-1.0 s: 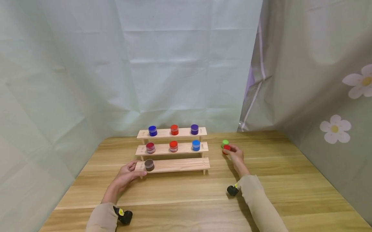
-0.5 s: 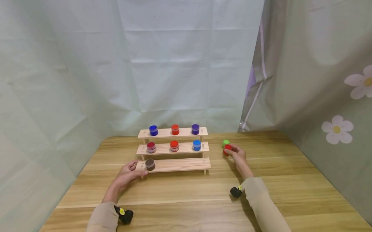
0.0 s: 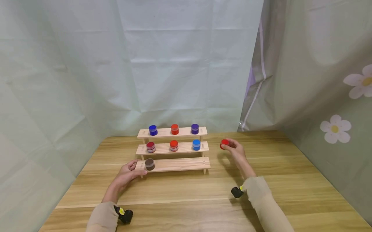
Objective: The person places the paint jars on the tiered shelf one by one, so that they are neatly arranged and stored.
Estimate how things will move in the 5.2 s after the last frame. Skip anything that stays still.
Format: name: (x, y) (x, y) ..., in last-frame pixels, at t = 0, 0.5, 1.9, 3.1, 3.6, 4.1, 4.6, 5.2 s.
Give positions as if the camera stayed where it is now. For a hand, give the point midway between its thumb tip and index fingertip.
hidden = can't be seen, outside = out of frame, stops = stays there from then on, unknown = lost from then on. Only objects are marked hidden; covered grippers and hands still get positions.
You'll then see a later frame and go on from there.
red paint jar: (224, 144) (215, 141) (176, 161) (173, 163) stops
right hand: (218, 142) (209, 139) (169, 159) (167, 161) (176, 154) (188, 146) (203, 137) (222, 137)

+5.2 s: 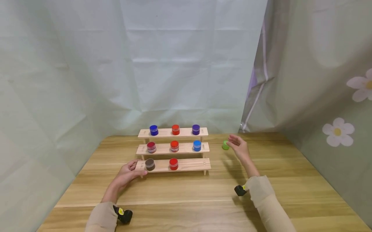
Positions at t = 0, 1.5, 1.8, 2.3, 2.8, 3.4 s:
green paint jar: (226, 145) (225, 144) (225, 146) (221, 141) (215, 138) (202, 151)
right hand: (223, 138) (220, 144) (220, 144) (217, 140) (211, 137) (197, 149)

